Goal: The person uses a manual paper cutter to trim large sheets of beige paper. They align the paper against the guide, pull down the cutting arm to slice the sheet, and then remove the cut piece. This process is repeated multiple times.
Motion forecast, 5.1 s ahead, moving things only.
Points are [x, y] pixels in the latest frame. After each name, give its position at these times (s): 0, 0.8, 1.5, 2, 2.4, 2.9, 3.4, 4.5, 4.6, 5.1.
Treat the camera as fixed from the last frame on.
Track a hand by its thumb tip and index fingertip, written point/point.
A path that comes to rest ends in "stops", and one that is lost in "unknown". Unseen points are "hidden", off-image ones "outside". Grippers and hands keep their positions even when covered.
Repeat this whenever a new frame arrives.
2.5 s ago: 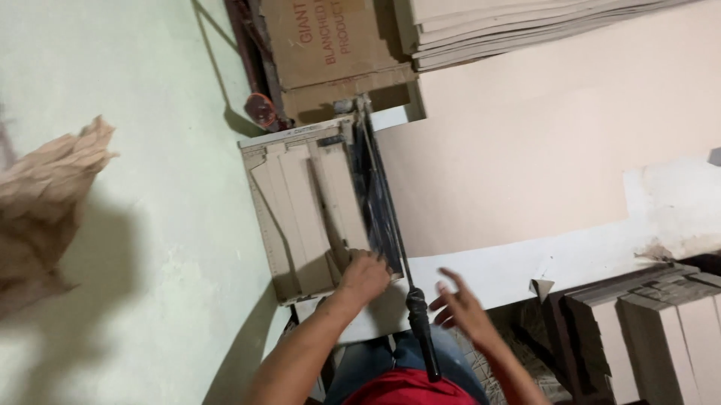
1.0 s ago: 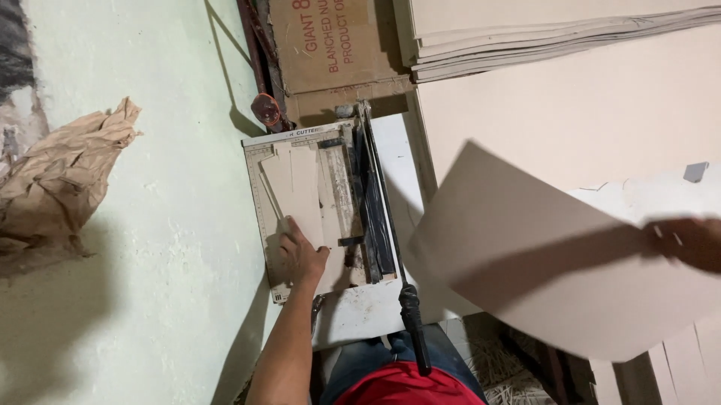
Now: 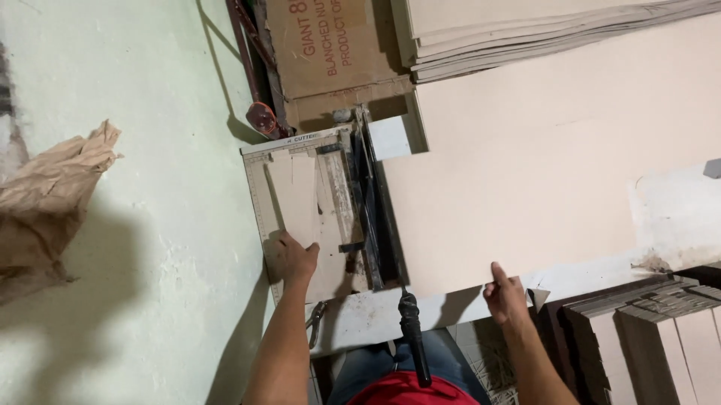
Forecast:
large beige paper sheet: [509, 207] [495, 179] [484, 181] [484, 181] [484, 181] [484, 181] [484, 181] [496, 209] [482, 204] [467, 190]
beige paper strip: hidden hidden hidden hidden [369, 192] [369, 192] [335, 214] [304, 214] stops
left hand: [315, 247]/[284, 235] [382, 235]/[371, 195] [371, 247]/[368, 199] [372, 248]/[368, 200] [371, 248]/[367, 200] [375, 247]/[372, 204] [366, 278]/[362, 280] [352, 265]/[345, 263] [355, 260]/[349, 256] [383, 246]/[371, 213]
right hand: [493, 263]/[502, 275] [457, 247]/[453, 251] [405, 307]/[419, 277] [398, 315]/[406, 286] [397, 322]/[407, 288] [393, 325]/[409, 287] [445, 264]/[453, 267] [484, 286]/[489, 290] [466, 284]/[472, 290] [443, 260]/[441, 262]

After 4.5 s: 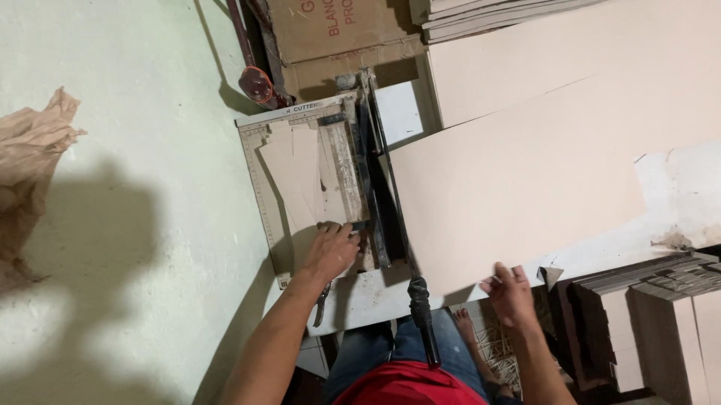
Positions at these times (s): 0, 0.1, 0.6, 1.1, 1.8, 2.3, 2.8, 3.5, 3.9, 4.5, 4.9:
large beige paper sheet: [515, 186] [499, 180] [484, 165] [491, 157] [497, 155] [497, 155] [497, 155] [487, 170] [499, 156] [490, 151] [490, 151]
cutter blade arm with black handle: [403, 225] [403, 225] [403, 225] [403, 225] [397, 207] [402, 217] [403, 225] [403, 225] [403, 225] [401, 215] [396, 204]
beige paper strip: hidden hidden hidden hidden [378, 171] [378, 171] [362, 189] [307, 191] stops
left hand: [358, 245]/[351, 242] [362, 240]/[355, 235] [391, 225]/[379, 190] [388, 230]/[375, 184] [388, 232]/[376, 182] [385, 231]/[378, 181] [382, 251]/[379, 259] [345, 241]/[342, 236] [396, 224]/[379, 184] [386, 232]/[376, 180] [388, 232]/[377, 182]
right hand: [497, 266]/[502, 271] [478, 265]/[484, 270] [454, 239]/[452, 242] [442, 243]/[440, 253] [407, 299]/[417, 266] [404, 308]/[422, 267] [461, 255]/[463, 253] [460, 239]/[458, 247] [455, 227]/[447, 238] [390, 316]/[422, 264] [411, 297]/[417, 264]

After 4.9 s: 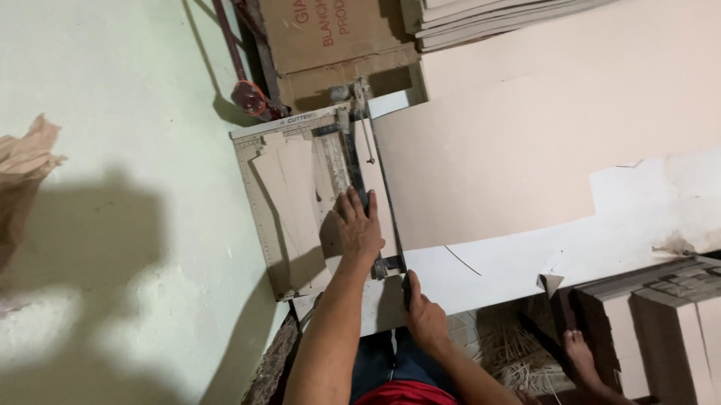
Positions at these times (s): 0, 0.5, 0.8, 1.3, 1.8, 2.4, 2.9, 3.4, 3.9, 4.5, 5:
large beige paper sheet: [484, 161] [484, 161] [484, 161] [487, 190] [478, 163] [473, 168] [473, 168] [473, 168] [473, 168] [461, 187] [462, 172]
cutter blade arm with black handle: [392, 214] [399, 236] [400, 236] [400, 236] [400, 236] [400, 236] [396, 217] [395, 223] [401, 240] stops
black paper clamp bar: [359, 191] [367, 196] [367, 196] [367, 196] [362, 198] [361, 193] [364, 195] [362, 195] [372, 201] [372, 201] [360, 195]
beige paper strip: [374, 180] [373, 182] [319, 195] [300, 203] [300, 204] [300, 204] [300, 204] [300, 204] [300, 204] hidden hidden
beige paper strip: hidden hidden hidden hidden hidden hidden [376, 181] [376, 181] [369, 202] [301, 201] [298, 202]
left hand: [383, 242]/[372, 192] [386, 256]/[396, 243] [354, 260]/[354, 260] [334, 255]/[333, 247] [389, 236]/[373, 197] [383, 241]/[370, 189] [381, 242]/[371, 191] [384, 241]/[371, 190] [386, 265]/[380, 274] [336, 252]/[340, 245] [386, 242]/[371, 195]
right hand: [408, 308]/[413, 274] [416, 315]/[419, 277] [461, 254]/[477, 254] [481, 253]/[482, 266] [451, 238]/[446, 248] [412, 309]/[427, 274] [407, 313]/[417, 278] [404, 317]/[418, 278] [450, 277]/[448, 268] [470, 248]/[471, 260] [455, 238]/[447, 251]

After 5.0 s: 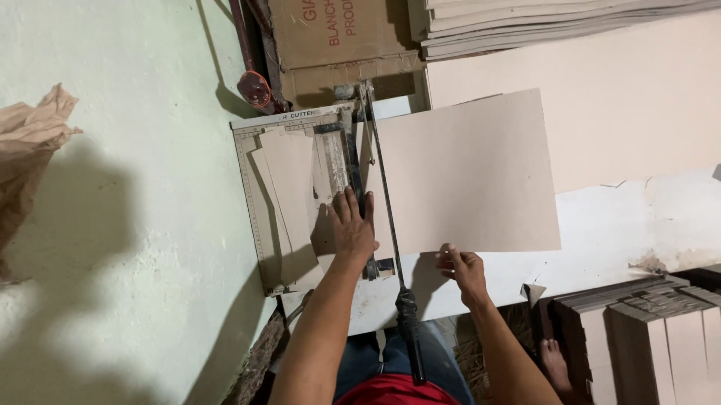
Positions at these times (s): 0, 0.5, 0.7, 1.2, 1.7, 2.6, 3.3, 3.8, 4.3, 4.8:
large beige paper sheet: [460, 178] [459, 174] [459, 174] [459, 174] [459, 174] [447, 181] [448, 178] [448, 178] [453, 181] [435, 186]
cutter blade arm with black handle: [394, 239] [390, 225] [384, 209] [390, 223] [394, 237] [394, 237] [394, 228] [394, 230] [395, 236] [395, 236]
black paper clamp bar: [358, 194] [357, 189] [355, 189] [358, 193] [373, 192] [357, 193] [360, 193] [359, 185] [363, 193] [363, 193]
beige paper strip: hidden hidden [370, 178] [370, 178] [356, 192] [297, 198] [297, 198] [297, 198] hidden hidden
beige paper strip: hidden hidden hidden hidden hidden hidden hidden [370, 177] [312, 194] [298, 195]
left hand: [379, 242]/[368, 195] [374, 243]/[369, 192] [371, 241]/[368, 192] [371, 242]/[370, 192] [372, 263]/[371, 263] [368, 237]/[363, 206] [374, 241]/[369, 193] [379, 242]/[380, 197] [352, 266]/[348, 270] [354, 238]/[354, 221]
right hand: [447, 242]/[438, 255] [386, 314]/[406, 279] [392, 307]/[404, 275] [389, 313]/[406, 278] [426, 286]/[421, 274] [435, 243]/[426, 253] [383, 323]/[411, 279] [390, 321]/[416, 279] [447, 243]/[456, 247] [430, 251]/[424, 259]

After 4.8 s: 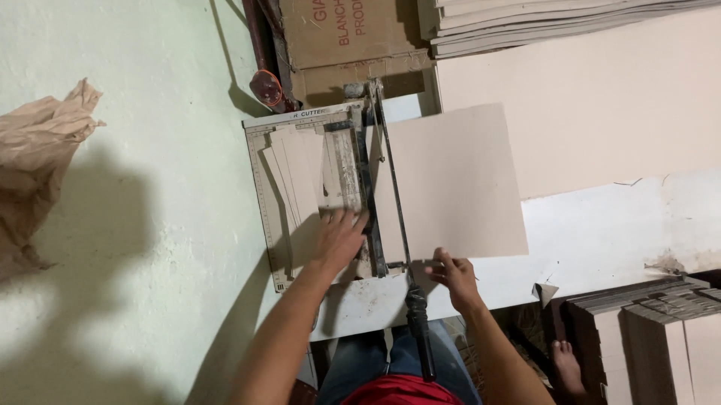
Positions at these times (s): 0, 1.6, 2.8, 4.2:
beige paper strip: hidden [382, 177] [309, 203] [309, 203]
left hand: [364, 236]/[363, 219] [379, 218]/[383, 224] [385, 233]/[376, 186] [375, 257]/[374, 261]
right hand: [440, 250]/[433, 259] [449, 273]/[436, 276] [426, 263]/[426, 270] [471, 237]/[489, 216]

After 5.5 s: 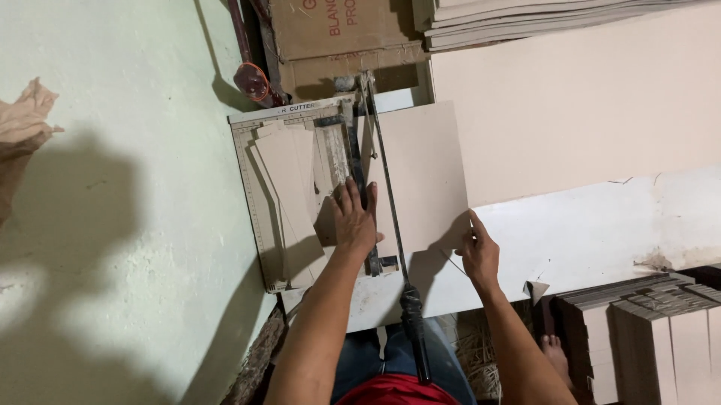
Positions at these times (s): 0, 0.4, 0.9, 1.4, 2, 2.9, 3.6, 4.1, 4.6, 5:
cutter blade arm with black handle: [398, 234] [398, 234] [394, 219] [396, 235] [396, 235] [396, 235] [392, 224] [386, 211] [394, 239] [394, 239]
beige paper strip: hidden hidden [374, 174] [369, 201] [301, 191] [297, 193] [297, 193] [297, 193] [297, 193] hidden
beige paper strip: hidden hidden hidden hidden hidden hidden hidden [372, 176] [373, 184] [301, 191]
left hand: [385, 234]/[373, 185] [378, 238]/[370, 180] [379, 237]/[372, 182] [383, 264]/[379, 272] [314, 245]/[315, 244] [382, 229]/[371, 189] [369, 227]/[368, 180] [374, 232]/[368, 181] [375, 211]/[388, 220] [336, 261]/[341, 258]
right hand: [470, 235]/[473, 213] [408, 305]/[439, 258] [394, 310]/[411, 274] [408, 246]/[402, 227] [452, 218]/[469, 201] [447, 225]/[448, 209] [384, 325]/[407, 280] [397, 311]/[405, 273] [418, 277]/[422, 257] [425, 230]/[443, 213]

